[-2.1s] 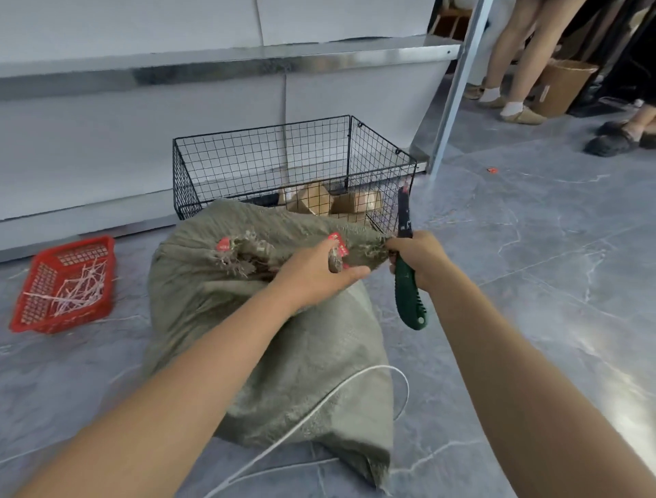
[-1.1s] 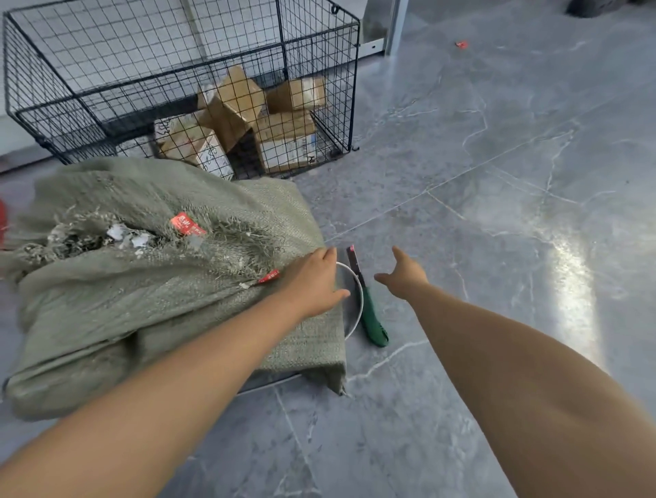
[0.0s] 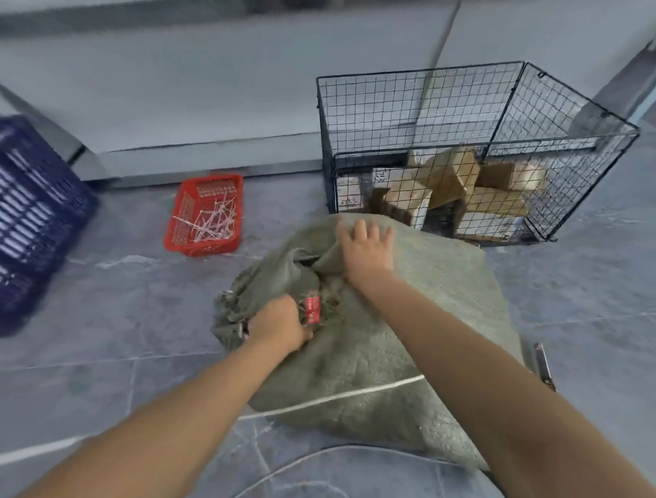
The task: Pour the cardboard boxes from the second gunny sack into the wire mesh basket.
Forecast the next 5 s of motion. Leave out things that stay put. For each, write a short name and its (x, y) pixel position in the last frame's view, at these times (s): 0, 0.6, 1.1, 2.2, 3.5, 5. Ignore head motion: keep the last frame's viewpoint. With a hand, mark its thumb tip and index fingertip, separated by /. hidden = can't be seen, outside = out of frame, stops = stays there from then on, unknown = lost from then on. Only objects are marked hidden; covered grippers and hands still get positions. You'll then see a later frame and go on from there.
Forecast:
green woven gunny sack: (369, 329) (412, 273) hidden (476, 48) outside outside
left hand: (312, 326)/(284, 301) (329, 128)/(343, 118) unknown
right hand: (352, 260)/(343, 220) (475, 173)/(465, 192) unknown

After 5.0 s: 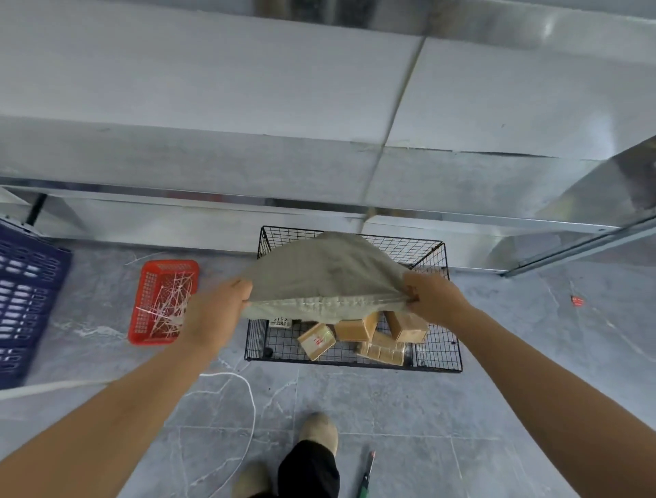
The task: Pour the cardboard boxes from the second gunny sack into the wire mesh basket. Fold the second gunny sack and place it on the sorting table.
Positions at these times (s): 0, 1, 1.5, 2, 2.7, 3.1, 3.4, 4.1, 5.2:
green woven gunny sack: (326, 279) (387, 251) (421, 216) (423, 234) hidden hidden hidden hidden hidden
left hand: (240, 305)/(237, 308) (191, 30)/(203, 43) outside unknown
right hand: (409, 296)/(405, 291) outside unknown

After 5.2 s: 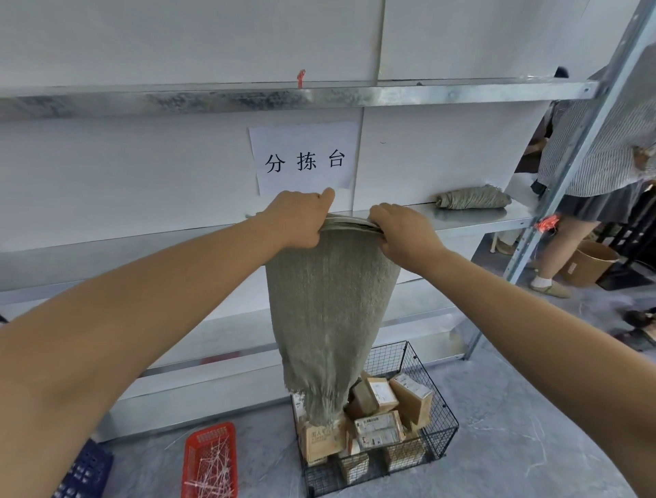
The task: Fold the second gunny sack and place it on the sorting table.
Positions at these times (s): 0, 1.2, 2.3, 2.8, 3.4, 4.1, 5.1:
green woven gunny sack: (328, 308) (350, 342) (343, 346) (327, 336) (329, 334) (316, 361) (314, 331)
left hand: (313, 221)/(323, 200) (327, 246)/(337, 232) (337, 269)/(336, 241) (344, 258)/(331, 239) (327, 266)/(323, 254) (322, 269)/(317, 257) (325, 289)/(318, 277)
right hand: (387, 232)/(378, 221) (381, 248)/(366, 233) (367, 257)/(352, 250) (350, 255)/(349, 237) (353, 269)/(346, 272) (346, 286)/(341, 262) (352, 269)/(334, 244)

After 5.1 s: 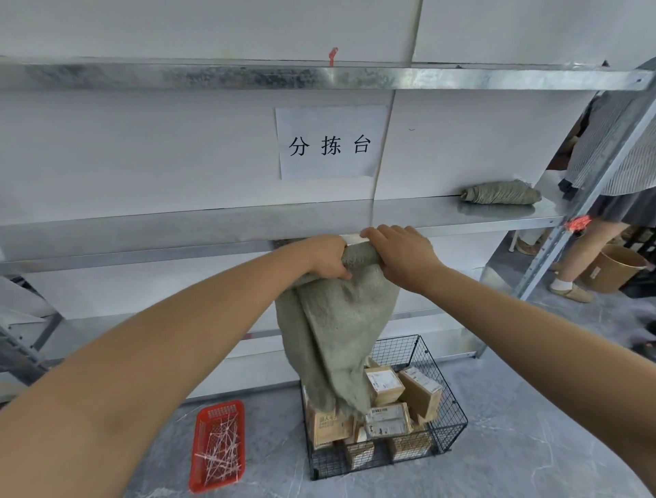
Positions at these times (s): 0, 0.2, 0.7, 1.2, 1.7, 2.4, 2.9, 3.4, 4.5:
green woven gunny sack: (336, 318) (324, 346) (353, 324) (352, 318) (351, 325) (340, 321) (339, 309) (354, 319) (342, 295)
left hand: (351, 276)/(342, 264) (345, 246)/(355, 229) (349, 257)/(350, 248) (359, 288)/(348, 272) (357, 287)/(347, 261) (341, 281)/(340, 249) (341, 280)/(336, 260) (343, 295)/(339, 272) (314, 275)/(320, 259)
right hand: (380, 257)/(361, 230) (362, 284)/(358, 247) (365, 284)/(359, 247) (384, 284)/(371, 263) (368, 272)/(357, 256) (362, 281)/(359, 268) (359, 306)/(354, 268) (374, 285)/(364, 261) (358, 311)/(356, 281)

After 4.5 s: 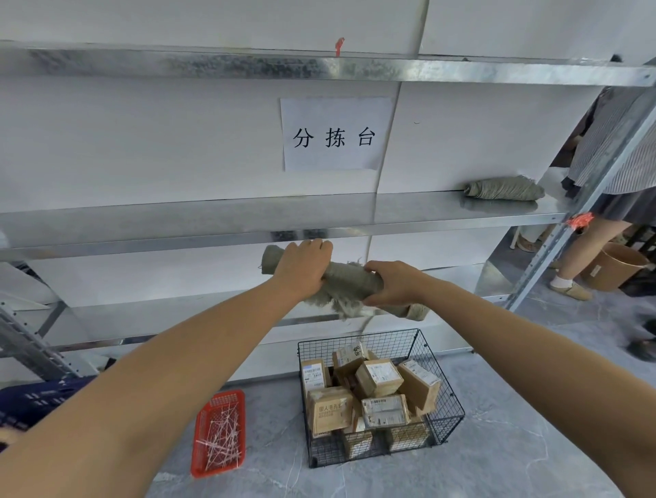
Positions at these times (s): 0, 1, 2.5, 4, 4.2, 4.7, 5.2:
green woven gunny sack: (345, 284) (344, 297) (353, 267) (385, 269) (410, 286) (470, 273) (542, 221)
left hand: (318, 265)/(324, 249) (340, 302)/(342, 269) (338, 289)/(344, 235) (370, 285)/(361, 248) (390, 302)/(393, 257) (436, 283)/(448, 250) (517, 231)/(515, 208)
right hand: (362, 301)/(360, 272) (359, 288)/(356, 268) (380, 275)/(368, 248) (411, 298)/(399, 249) (437, 302)/(427, 262) (502, 289)/(496, 259) (569, 229)/(560, 209)

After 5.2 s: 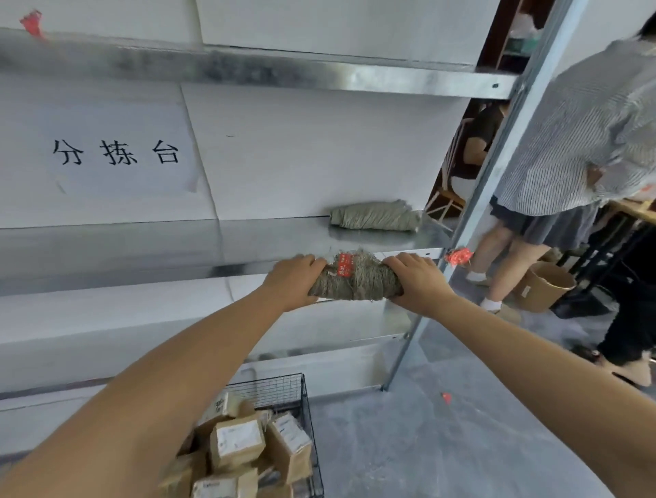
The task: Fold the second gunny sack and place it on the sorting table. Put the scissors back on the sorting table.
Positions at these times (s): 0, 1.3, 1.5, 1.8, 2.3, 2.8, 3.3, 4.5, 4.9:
green woven gunny sack: (355, 278) (377, 235) (377, 235) (381, 231) (373, 238) (373, 238) (373, 238) hidden hidden
left hand: (320, 292)/(324, 258) (347, 239)/(349, 224) (348, 239)/(349, 224) (363, 248)/(357, 217) (354, 262)/(345, 230) (273, 340)/(273, 294) (234, 461)/(246, 394) outside outside
right hand: (387, 291)/(383, 260) (405, 241)/(397, 223) (406, 243)/(396, 223) (405, 239)/(398, 216) (386, 251)/(385, 216) (302, 334)/(319, 284) (262, 459)/(289, 385) outside outside

